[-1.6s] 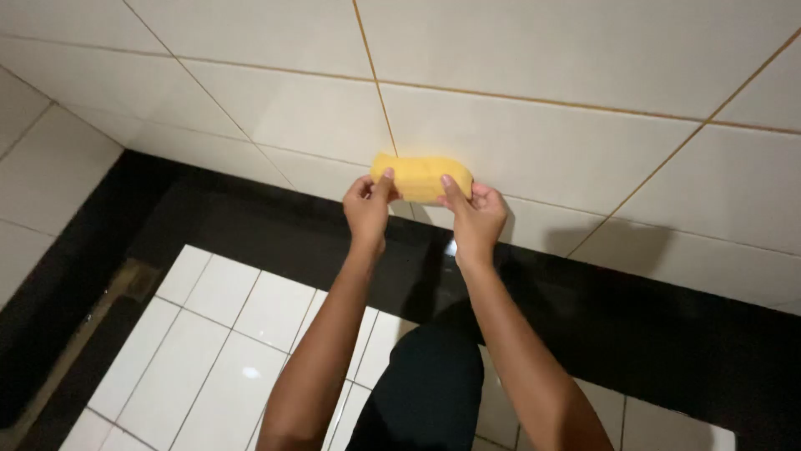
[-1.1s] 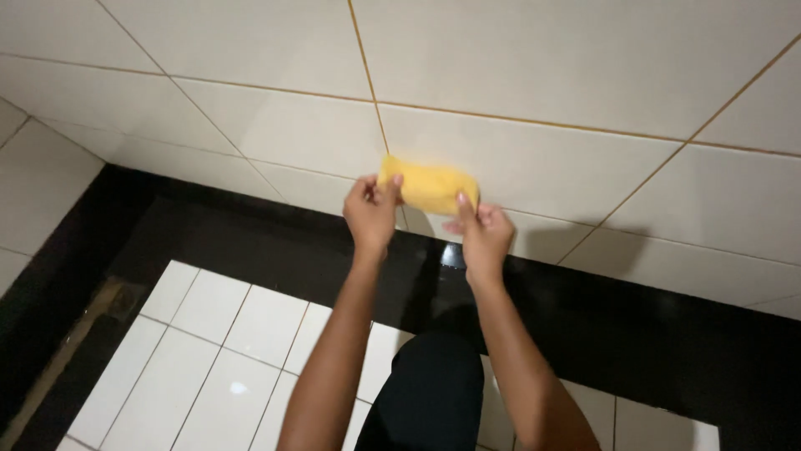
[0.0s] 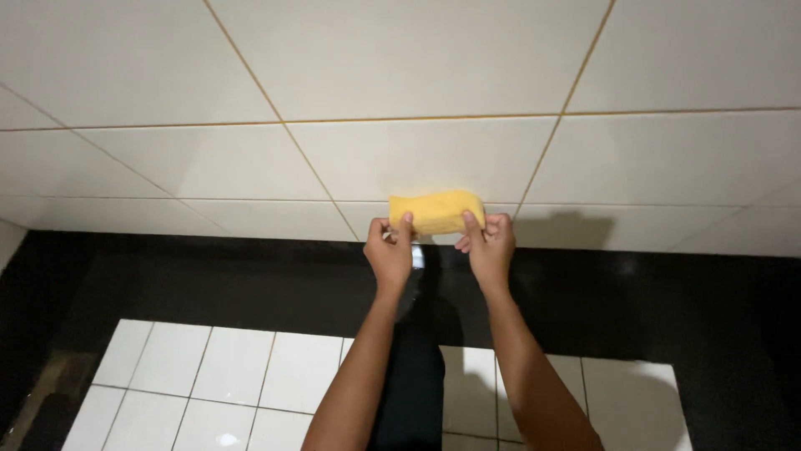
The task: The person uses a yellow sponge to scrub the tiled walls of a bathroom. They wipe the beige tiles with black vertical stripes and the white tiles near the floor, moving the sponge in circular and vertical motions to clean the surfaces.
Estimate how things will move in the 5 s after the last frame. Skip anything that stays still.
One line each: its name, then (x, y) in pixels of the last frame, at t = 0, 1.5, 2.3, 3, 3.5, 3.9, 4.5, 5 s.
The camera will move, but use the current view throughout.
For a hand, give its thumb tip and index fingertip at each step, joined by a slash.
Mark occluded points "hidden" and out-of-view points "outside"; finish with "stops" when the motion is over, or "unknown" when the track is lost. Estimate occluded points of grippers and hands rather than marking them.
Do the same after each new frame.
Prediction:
yellow sponge: (437, 212) (591, 104) (481, 60) outside outside (515, 21) (445, 143) (419, 174)
left hand: (410, 215)/(399, 228) (539, 89)/(513, 100) (417, 48)/(406, 66) outside outside/(447, 2) (464, 33)/(439, 44) (405, 146)/(392, 146) (376, 171)/(368, 172)
right hand: (468, 214)/(481, 218) (669, 108)/(672, 129) (562, 61)/(589, 80) outside outside (580, 10)/(597, 24) (484, 145)/(500, 158) (468, 178)/(480, 191)

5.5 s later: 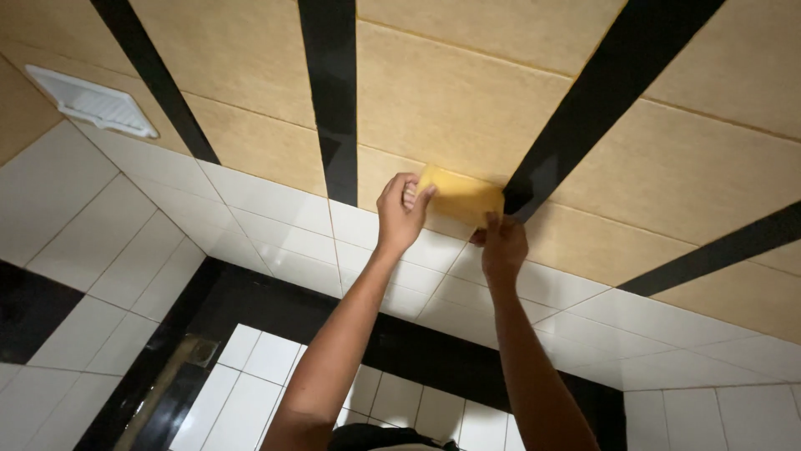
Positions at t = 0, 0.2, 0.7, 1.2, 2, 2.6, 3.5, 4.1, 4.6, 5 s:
yellow sponge: (461, 197) (450, 206) (425, 174) (421, 169) (476, 194) (511, 197) (544, 222) (458, 230) (469, 195) (456, 215)
left hand: (435, 188)/(420, 181) (425, 200)/(410, 196) (392, 167)/(386, 164) (386, 161)/(380, 156) (451, 179)/(438, 174) (503, 191)/(478, 194) (533, 212)/(507, 201) (436, 229)/(428, 225) (454, 192)/(431, 185) (439, 215)/(422, 216)
right hand: (491, 211)/(491, 225) (478, 220)/(478, 232) (456, 179)/(462, 195) (451, 176)/(460, 190) (507, 207)/(512, 224) (554, 204)/(557, 221) (591, 234)/(592, 247) (486, 232)/(493, 242) (507, 203)/(515, 213) (487, 217)/(496, 228)

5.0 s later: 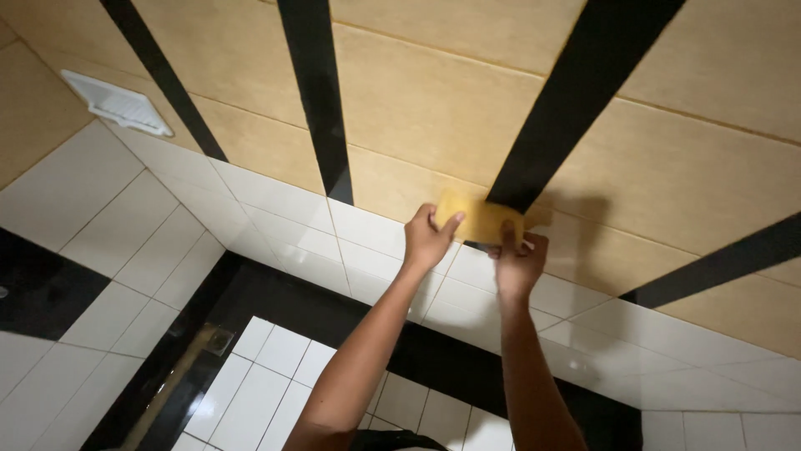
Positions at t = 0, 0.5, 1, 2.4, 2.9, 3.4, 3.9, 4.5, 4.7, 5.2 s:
yellow sponge: (479, 219) (548, 136) (558, 169) (516, 146) (562, 71) (523, 191) (614, 118) (649, 70) (643, 87) outside
left hand: (461, 218)/(445, 218) (522, 125)/(501, 122) (539, 161)/(509, 156) (494, 130)/(483, 129) (527, 52)/(512, 57) (504, 176)/(487, 180) (584, 122)/(573, 62) (619, 98)/(629, 30) (622, 107)/(633, 53) outside
right hand: (511, 222)/(521, 234) (604, 140)/(605, 165) (592, 177)/(599, 202) (553, 145)/(560, 172) (618, 72)/(626, 104) (542, 205)/(581, 212) (601, 151)/(654, 117) (632, 113)/(684, 60) (625, 125)/(671, 85) outside

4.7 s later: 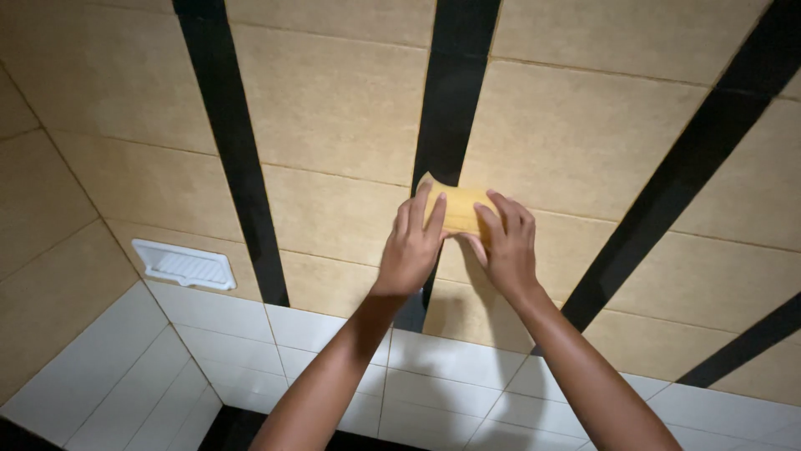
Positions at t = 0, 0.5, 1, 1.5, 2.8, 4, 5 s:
yellow sponge: (461, 209) (466, 74) (459, 69) (472, 47) (485, 156) (552, 145) (584, 141)
left hand: (454, 225)/(444, 194) (438, 93)/(437, 52) (434, 92)/(431, 52) (443, 66)/(445, 24) (459, 176)/(461, 141) (523, 161)/(523, 130) (562, 143)/(566, 120)
right hand: (463, 232)/(475, 204) (479, 102)/(491, 66) (481, 103)/(486, 64) (490, 71)/(502, 37) (498, 177)/(508, 147) (559, 170)/(581, 139) (589, 167)/(613, 140)

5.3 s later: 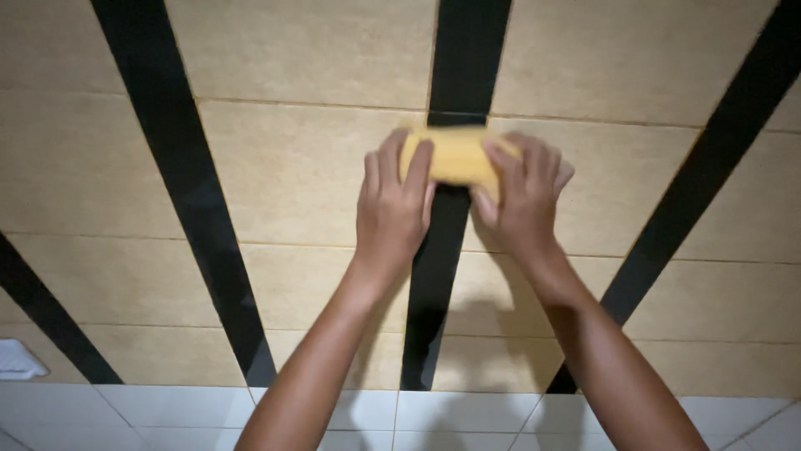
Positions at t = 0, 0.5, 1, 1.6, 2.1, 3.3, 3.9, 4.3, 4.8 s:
yellow sponge: (457, 157) (414, 264) (425, 259) (403, 250) (405, 253) (363, 122) (382, 228) (382, 153) (386, 256)
left hand: (434, 168)/(429, 139) (396, 280)/(390, 258) (394, 280)/(402, 244) (286, 304)/(261, 228) (320, 286)/(320, 212) (287, 246)/(315, 196) (330, 275)/(309, 201) (329, 280)/(310, 206) (335, 269)/(306, 203)
right hand: (469, 180)/(485, 145) (420, 279)/(432, 259) (384, 280)/(412, 241) (357, 269)/(383, 236) (371, 273)/(390, 245) (324, 124)/(355, 102) (355, 240)/(371, 215) (349, 163)/(371, 138) (360, 271)/(372, 252)

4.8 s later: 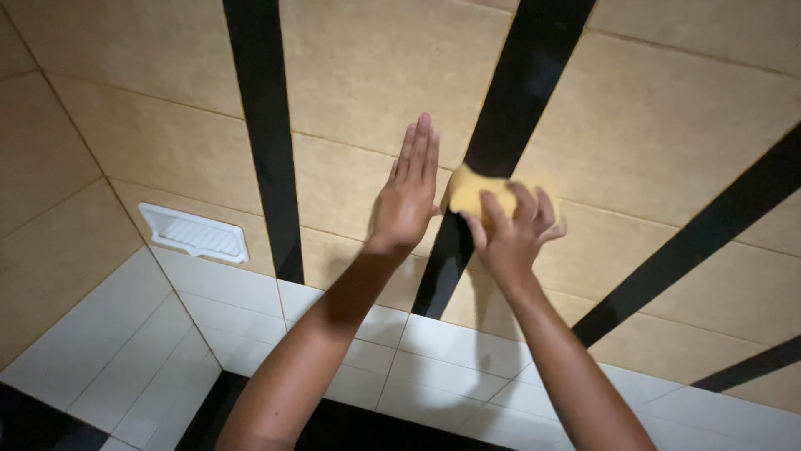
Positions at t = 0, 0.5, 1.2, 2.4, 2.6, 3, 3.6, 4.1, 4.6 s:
yellow sponge: (497, 200) (556, 65) (518, 215) (509, 229) (510, 227) (527, 228) (524, 231) (518, 234) (483, 277)
left hand: (437, 206)/(433, 131) (436, 207)/(435, 133) (436, 214)/(436, 132) (477, 225)/(478, 189) (491, 245)/(488, 214) (498, 236)/(489, 215) (507, 241)/(487, 209) (512, 233)/(488, 212) (470, 279)/(449, 265)
right hand: (466, 211)/(484, 194) (515, 68)/(552, 46) (486, 226)/(510, 206) (481, 250)/(499, 219) (490, 256)/(500, 219) (600, 252)/(584, 264) (568, 227)/(554, 232) (566, 237)/(548, 241) (517, 278)/(507, 282)

